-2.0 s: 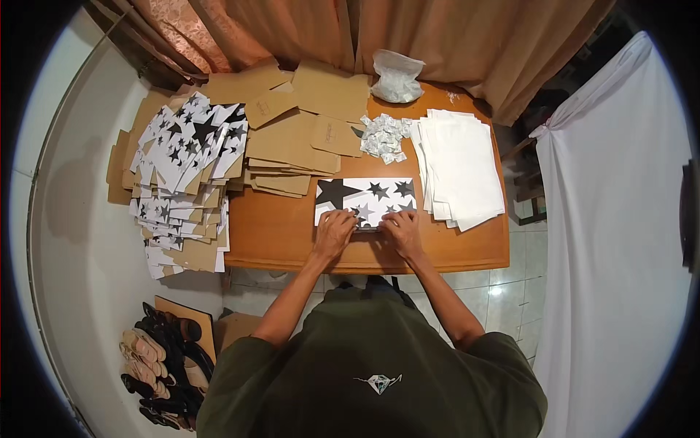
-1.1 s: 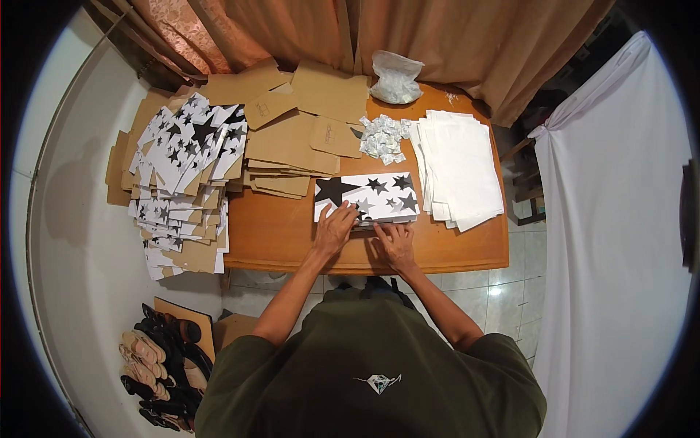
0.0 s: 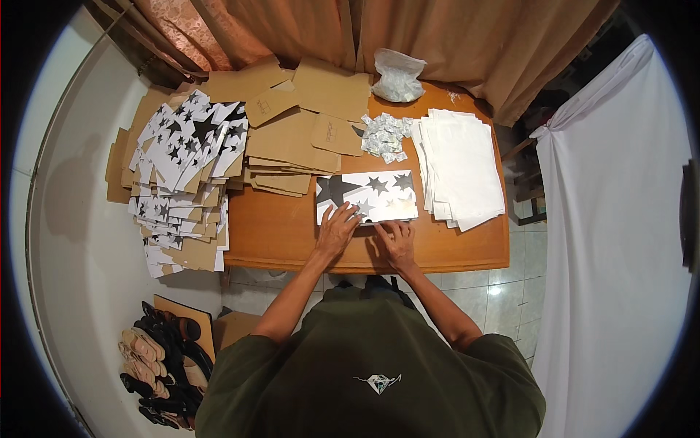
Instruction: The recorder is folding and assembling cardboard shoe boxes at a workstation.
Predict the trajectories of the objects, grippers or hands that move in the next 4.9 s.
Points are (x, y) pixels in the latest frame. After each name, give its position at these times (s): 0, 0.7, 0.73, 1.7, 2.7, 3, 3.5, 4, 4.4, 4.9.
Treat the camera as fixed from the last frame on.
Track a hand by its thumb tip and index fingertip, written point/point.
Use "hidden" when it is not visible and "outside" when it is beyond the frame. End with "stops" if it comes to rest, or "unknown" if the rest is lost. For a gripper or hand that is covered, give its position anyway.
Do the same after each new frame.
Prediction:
white shoe box with black stars: (366, 198) (367, 198) (367, 198) (366, 199) (353, 207) (346, 224) (276, 361) outside hidden hidden
left hand: (356, 224)/(358, 217) (362, 227)/(361, 218) (362, 227)/(361, 218) (362, 226)/(362, 219) (406, 240)/(362, 235) (379, 263)/(342, 265) (347, 411)/(315, 433) outside unknown
right hand: (378, 238)/(377, 224) (383, 229)/(374, 220) (383, 229)/(375, 220) (380, 229)/(375, 220) (405, 203)/(393, 183) (398, 235)/(383, 197) (351, 381)/(318, 373) outside unknown

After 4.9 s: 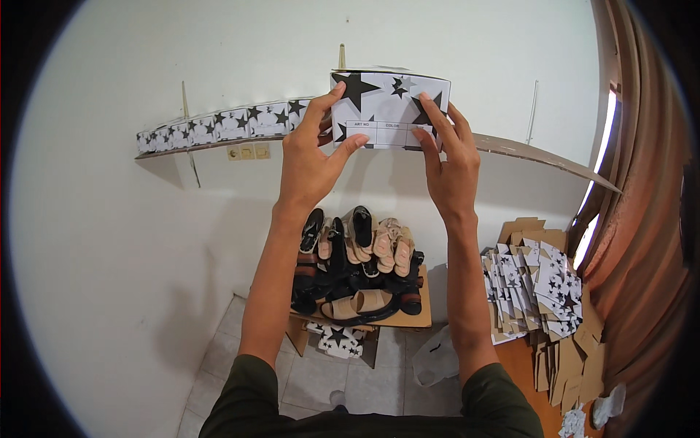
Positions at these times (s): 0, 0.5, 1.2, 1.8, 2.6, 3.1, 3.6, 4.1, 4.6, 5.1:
white shoe box with black stars: (389, 109) (388, 106) (381, 127) (378, 126) (368, 105) (368, 105) (368, 105) hidden hidden hidden
left hand: (368, 139)/(343, 86) (355, 121)/(342, 88) (355, 136)/(345, 112) (366, 148)/(356, 128) (401, 265)/(404, 252) (476, 327)/(479, 317) (519, 330)/(519, 319) (541, 304)/(545, 294) (538, 313)/(544, 301) (532, 323)/(541, 307)
right hand: (418, 130)/(422, 95) (389, 114)/(392, 93) (384, 132)/(385, 112) (373, 147)/(385, 131) (435, 274)/(454, 262) (503, 358)/(518, 357) (543, 350)/(554, 347) (554, 317)/(563, 309) (547, 320)/(551, 309) (543, 328)/(546, 318)

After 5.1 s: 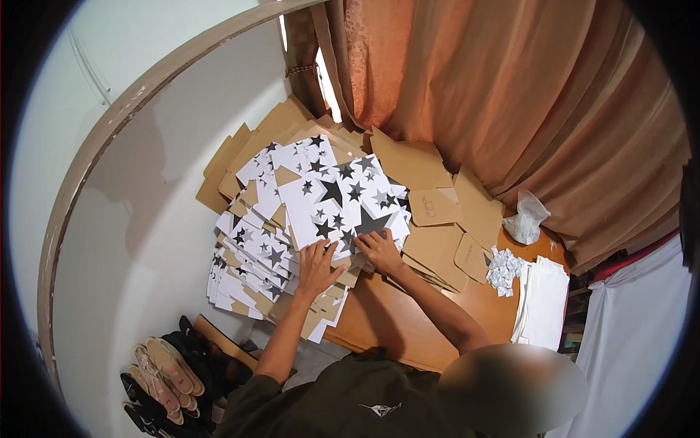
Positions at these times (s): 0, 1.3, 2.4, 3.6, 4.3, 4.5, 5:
white shoe box with black stars: (343, 206) (472, 300) (507, 334) (508, 327) (476, 334) (470, 334) (468, 333)
left hand: (345, 267)/(336, 241) (483, 340)/(477, 323) (495, 386)/(506, 353) (483, 334)/(480, 326) (451, 338)/(449, 313) (449, 340)/(445, 313) (459, 342)/(453, 310)
right hand: (364, 250)/(356, 238) (478, 345)/(492, 329) (496, 382)/(520, 336) (555, 330)/(551, 320) (518, 329)/(516, 322) (506, 331)/(505, 324) (499, 330)/(498, 324)

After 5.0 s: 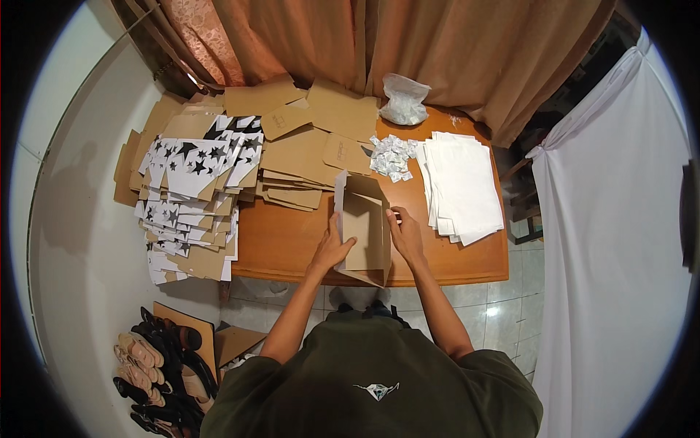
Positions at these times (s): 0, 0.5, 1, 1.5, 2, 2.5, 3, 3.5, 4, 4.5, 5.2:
white shoe box with black stars: (363, 228) (368, 224) (391, 214) (395, 197) (395, 189) (398, 181) (389, 180) (382, 192) (380, 196) stops
left hand: (355, 239)/(335, 208) (365, 243)/(353, 207) (371, 239)/(366, 195) (389, 227)/(380, 177) (389, 215)/(380, 164) (381, 215)/(383, 165) (379, 212)/(373, 160) (369, 222)/(382, 167) (360, 217)/(375, 169) (373, 203)/(378, 168) (376, 206)/(378, 172)
right hand: (387, 211)/(393, 209) (382, 206)/(392, 201) (386, 204)/(410, 181) (389, 189)/(419, 163) (394, 179)/(424, 153) (411, 160)/(441, 145) (417, 154)/(449, 129) (433, 169)/(419, 143) (438, 174)/(409, 151) (424, 181)/(400, 162) (420, 191)/(399, 177)

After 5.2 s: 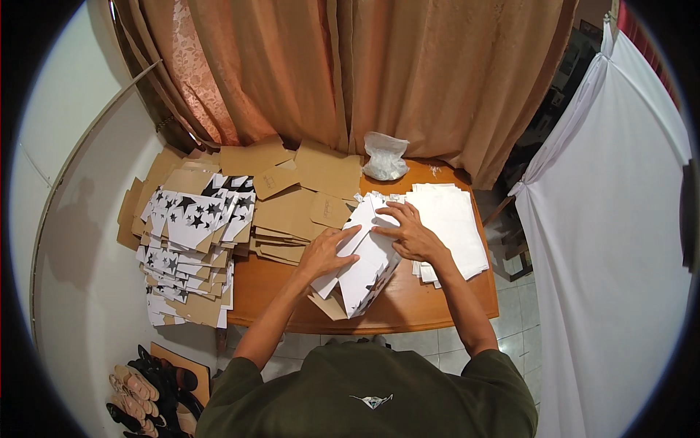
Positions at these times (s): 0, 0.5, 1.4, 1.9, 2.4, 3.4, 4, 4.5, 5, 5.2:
white shoe box with black stars: (359, 254) (361, 255) (365, 245) (374, 213) (370, 211) (373, 210) (373, 209) (369, 211) (362, 215) (362, 215)
left hand: (356, 259)/(357, 227) (361, 259)/(360, 228) (363, 254)/(356, 217) (310, 245)/(315, 205) (348, 242)/(337, 231) (358, 272)/(354, 232) (360, 269)/(353, 233) (359, 264)/(347, 231) (352, 261)/(342, 231) (352, 262)/(343, 232)
right hand: (397, 242)/(376, 231) (394, 242)/(376, 227) (383, 232)/(383, 213) (410, 205)/(420, 191) (398, 206)/(409, 191) (409, 206)/(421, 192) (407, 208)/(417, 194) (406, 210)/(414, 196) (405, 220)/(399, 199) (404, 221)/(397, 202)

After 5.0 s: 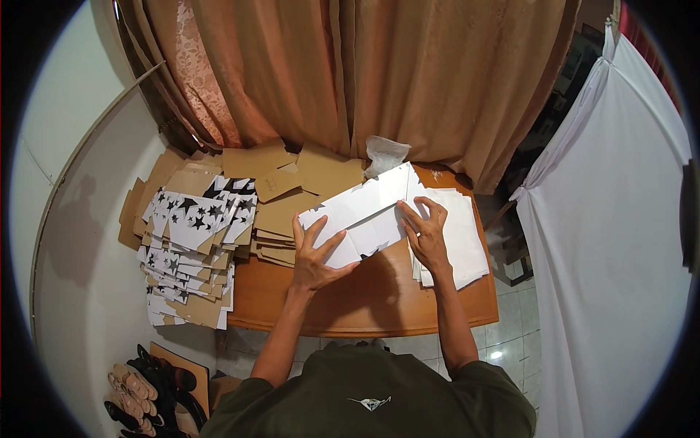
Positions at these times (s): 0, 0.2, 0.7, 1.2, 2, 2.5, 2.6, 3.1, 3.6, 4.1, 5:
white shoe box with black stars: (363, 219) (363, 220) (365, 222) (370, 242) (385, 247) (375, 222) (378, 219) (356, 278) (357, 283) (360, 281) (362, 276)
left hand: (352, 265)/(343, 235) (352, 265)/(344, 236) (353, 272)/(339, 246) (350, 277)/(337, 247) (362, 277)/(354, 257) (358, 268)/(351, 253) (353, 271)/(349, 259) (319, 282)/(308, 273) (319, 288)/(313, 277) (327, 295)/(320, 285) (315, 260)/(321, 249)
right hand: (406, 225)/(400, 203) (404, 225)/(398, 206) (395, 225)/(430, 197) (392, 230)/(407, 204) (365, 228)/(377, 185) (371, 275)/(378, 258) (382, 278)/(379, 267) (392, 302)/(383, 298) (381, 309)/(403, 274) (387, 294)/(402, 274) (404, 259)/(402, 252)

